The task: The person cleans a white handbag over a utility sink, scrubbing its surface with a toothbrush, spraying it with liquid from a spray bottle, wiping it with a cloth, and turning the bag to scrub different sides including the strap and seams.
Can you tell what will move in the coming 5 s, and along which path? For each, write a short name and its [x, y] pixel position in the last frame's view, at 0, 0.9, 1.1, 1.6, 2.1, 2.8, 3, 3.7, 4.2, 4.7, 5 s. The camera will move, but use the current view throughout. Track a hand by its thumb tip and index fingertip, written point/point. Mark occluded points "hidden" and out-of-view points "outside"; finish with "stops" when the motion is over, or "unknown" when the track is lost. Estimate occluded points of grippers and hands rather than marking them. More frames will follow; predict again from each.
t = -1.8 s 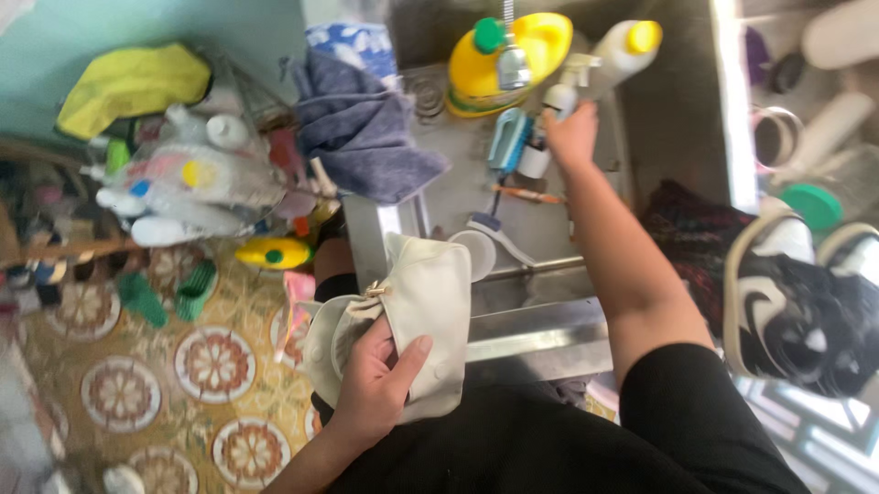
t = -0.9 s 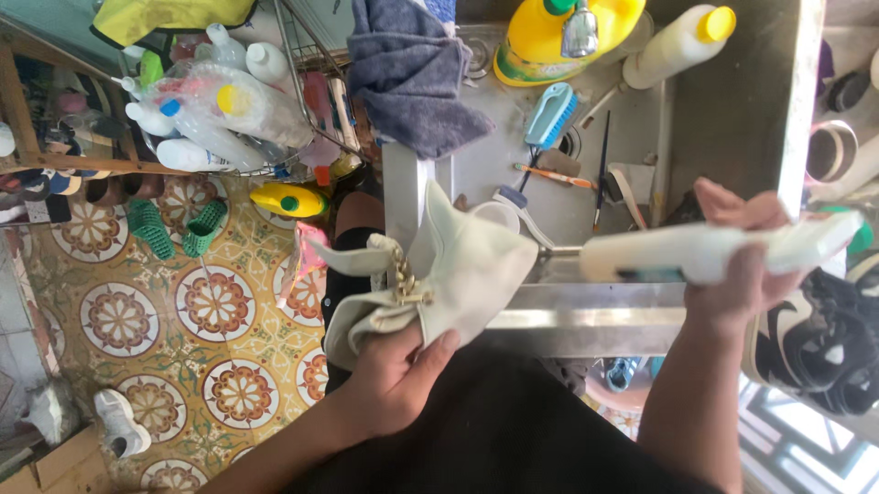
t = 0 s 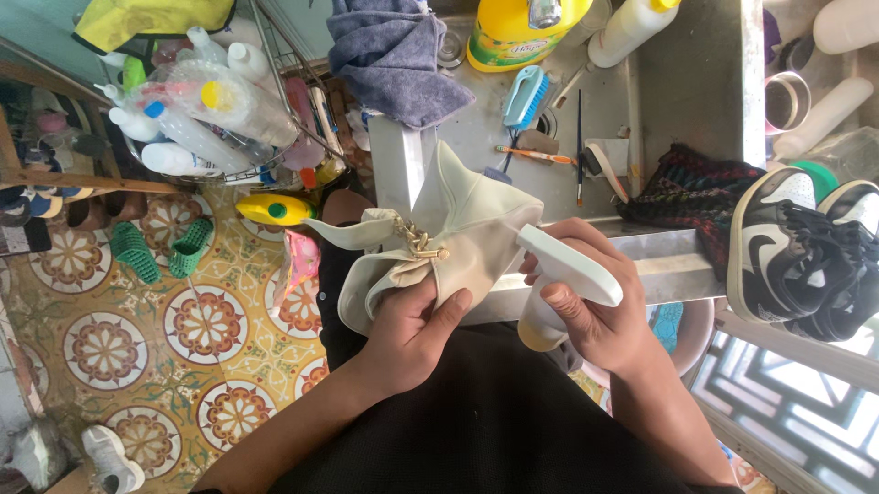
white handbag: [446, 244] [413, 209] [412, 201] [423, 191] [447, 221] [475, 261] [480, 264] [492, 272] stops
white spray bottle: [556, 291] [592, 133] [585, 118] stops
orange toothbrush: [536, 155] [536, 155] [519, 161] [520, 119] [537, 226] [499, 274] [549, 239] [513, 262] [566, 243] [517, 255] [529, 254]
left hand: [465, 299]/[477, 277] [407, 233]/[420, 220] [408, 219]/[423, 206] [416, 204]/[433, 197] [465, 252]/[478, 232] [481, 285]/[485, 254] [500, 298]/[501, 261] [519, 312]/[522, 274] [518, 316]/[520, 279] [527, 323]/[530, 287] [526, 325]/[529, 286]
right hand: [539, 293]/[530, 258] [580, 89]/[645, 43] [515, 117]/[511, 99] [521, 112]/[517, 100] [563, 227]/[568, 217] [542, 286]/[541, 273] [582, 257]/[583, 257] [560, 279]/[564, 281] [591, 260]/[600, 263] [592, 279]/[586, 272] [602, 269]/[592, 270]

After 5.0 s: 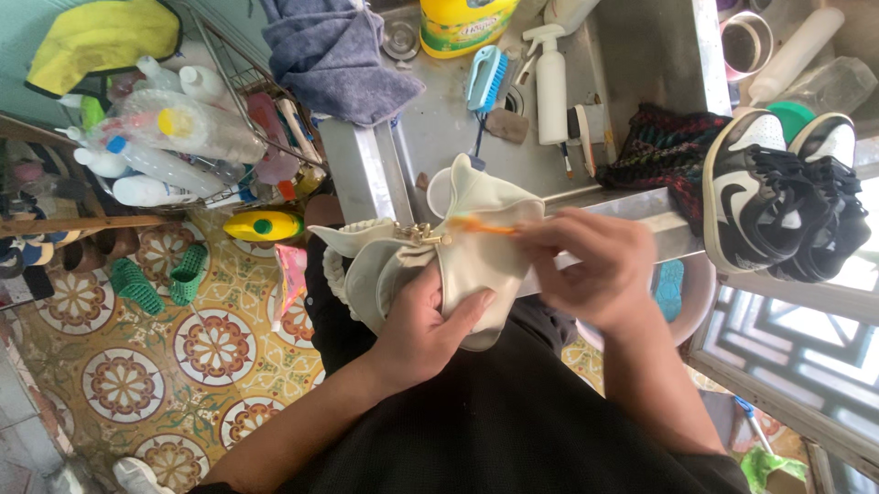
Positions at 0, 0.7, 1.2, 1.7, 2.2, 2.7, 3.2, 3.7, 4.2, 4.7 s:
white handbag: [450, 252] [445, 253] [440, 254] [448, 255] [437, 253] [440, 255] [442, 255] [436, 256] [432, 255] [419, 253]
orange toothbrush: [494, 229] [493, 228] [540, 211] [480, 239] [538, 210] [530, 225] [507, 239] [512, 234] [532, 219] [536, 210]
left hand: [485, 298]/[486, 259] [477, 296]/[478, 254] [471, 299]/[472, 257] [482, 303]/[483, 265] [472, 300]/[473, 260] [472, 302]/[473, 262] [473, 302]/[475, 265] [466, 301]/[469, 263] [460, 301]/[463, 263] [431, 289]/[437, 251]
right hand: [549, 231]/[536, 233] [553, 237]/[539, 234] [545, 214]/[553, 228] [532, 245]/[525, 242] [552, 222]/[553, 219] [564, 234]/[549, 231] [545, 244]/[540, 246] [554, 235]/[548, 239] [561, 227]/[554, 230] [549, 217]/[552, 222]

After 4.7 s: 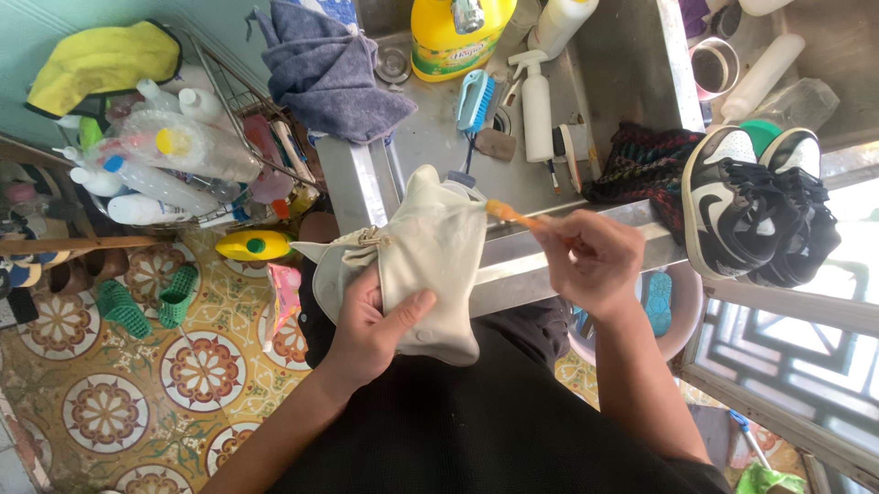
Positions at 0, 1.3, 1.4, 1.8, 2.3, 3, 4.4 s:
white handbag: [415, 263] [429, 268] [430, 269] [437, 272] [432, 270] [429, 271] [443, 267]
orange toothbrush: [525, 221] [467, 252] [500, 234] [494, 234] [516, 233] [524, 232] [484, 241]
left hand: [427, 298]/[432, 262] [460, 308]/[465, 272] [461, 311]/[464, 272] [468, 317]/[471, 280] [466, 317]/[471, 281] [455, 314]/[460, 280] [470, 305]/[472, 274]
right hand: [538, 228]/[540, 232] [509, 258]/[501, 256] [514, 244]/[518, 242] [529, 240]/[520, 238] [533, 241]/[534, 250] [556, 236]/[546, 240] [521, 242]/[508, 241]

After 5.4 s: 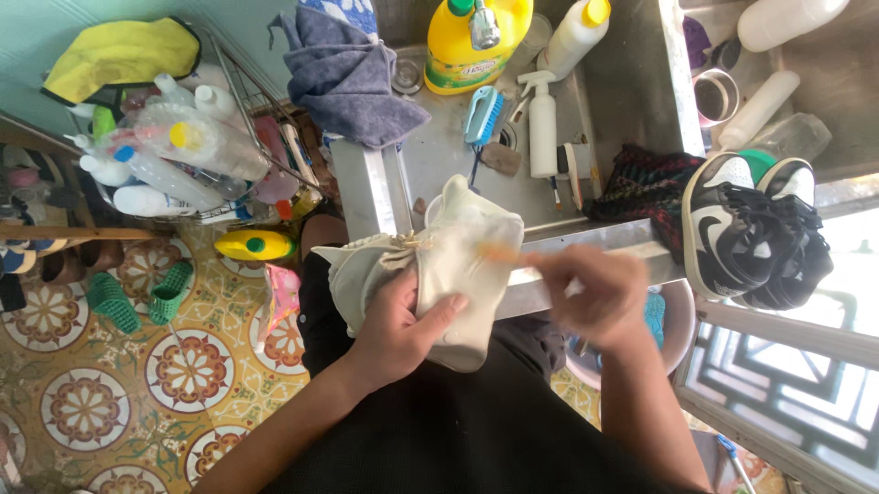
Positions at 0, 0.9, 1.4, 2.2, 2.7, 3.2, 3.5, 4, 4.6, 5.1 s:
white handbag: [442, 272] [421, 263] [411, 269] [427, 271] [442, 290] [453, 297] [458, 300] [464, 306] [466, 306] [457, 309]
orange toothbrush: [516, 257] [538, 219] [629, 228] [521, 239] [472, 244] [463, 270] [464, 283] [494, 241] [490, 241] [459, 305]
left hand: [460, 301]/[462, 264] [387, 266]/[402, 228] [358, 247]/[385, 209] [346, 260]/[411, 214] [394, 246]/[431, 232] [415, 258]/[444, 234] [424, 262]/[450, 236] [439, 267]/[459, 244] [442, 266]/[464, 240] [434, 267]/[458, 239]
right hand: [547, 266]/[541, 271] [549, 232]/[554, 239] [674, 234]/[620, 246] outside/[854, 441] [486, 250]/[495, 246] [496, 264]/[490, 259] [499, 259]/[494, 261] [499, 243]/[499, 240] [485, 243]/[490, 245] [486, 265]/[489, 268]

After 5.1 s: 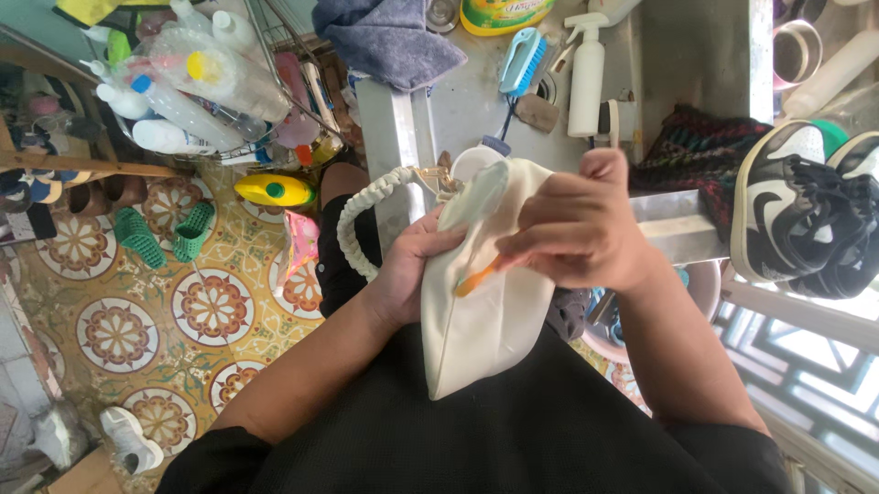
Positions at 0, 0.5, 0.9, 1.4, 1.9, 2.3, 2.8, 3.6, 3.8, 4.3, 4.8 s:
white handbag: [483, 274] [485, 273] [486, 274] [484, 272] [474, 267] [469, 268] [472, 267] [441, 234] [410, 220] [428, 237] [446, 247]
orange toothbrush: [488, 272] [491, 249] [488, 261] [467, 298] [604, 173] [555, 228] [514, 275] [467, 203] [457, 253] [459, 216] [471, 181]
left hand: [462, 228]/[490, 200] [463, 226]/[489, 199] [463, 228]/[489, 200] [462, 227]/[489, 199] [432, 232]/[468, 197] [421, 239]/[454, 204] [428, 240]/[459, 208] [391, 265]/[400, 195] [360, 245]/[369, 185] [373, 242]/[385, 189] [390, 241]/[407, 193]
right hand: [522, 230]/[524, 234] [520, 221]/[518, 236] [514, 239]/[516, 241] [508, 262]/[501, 262] [614, 190]/[615, 199] [577, 241]/[584, 246] [554, 256]/[553, 269] [505, 272]/[487, 232] [499, 283]/[472, 245] [492, 261]/[479, 226] [496, 251]/[488, 212]

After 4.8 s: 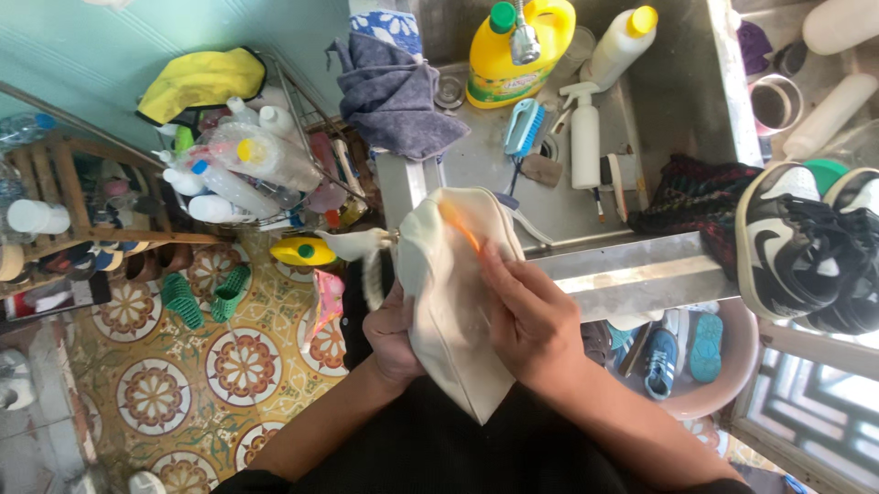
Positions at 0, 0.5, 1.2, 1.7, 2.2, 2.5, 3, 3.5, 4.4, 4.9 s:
white handbag: [456, 295] [447, 287] [446, 289] [312, 253] [319, 261] [357, 252] [427, 268] [405, 263] [426, 264] [407, 255]
orange toothbrush: [468, 235] [461, 263] [460, 262] [533, 165] hidden hidden hidden [523, 197] stops
grey-blue cloth: [393, 102] [393, 102] [393, 102] [393, 102] [366, 81] [439, 161] [482, 181] [452, 254] [495, 223] [527, 291]
left hand: [405, 291]/[419, 248] [392, 287]/[419, 243] [390, 289]/[409, 241] [269, 277]/[291, 238] [291, 305]/[322, 252] [397, 324]/[393, 253] [461, 359]/[473, 283] [458, 364]/[474, 311] [415, 359]/[438, 258] [374, 316]/[398, 230]
right hand: [497, 295]/[485, 260] [506, 313]/[481, 275] [494, 312]/[474, 278] [539, 189]/[536, 161] [395, 120]/[402, 117] [501, 151]/[458, 122] [504, 200]/[507, 192] [415, 304]/[425, 261] [527, 268]/[509, 195] [585, 285]/[569, 261]

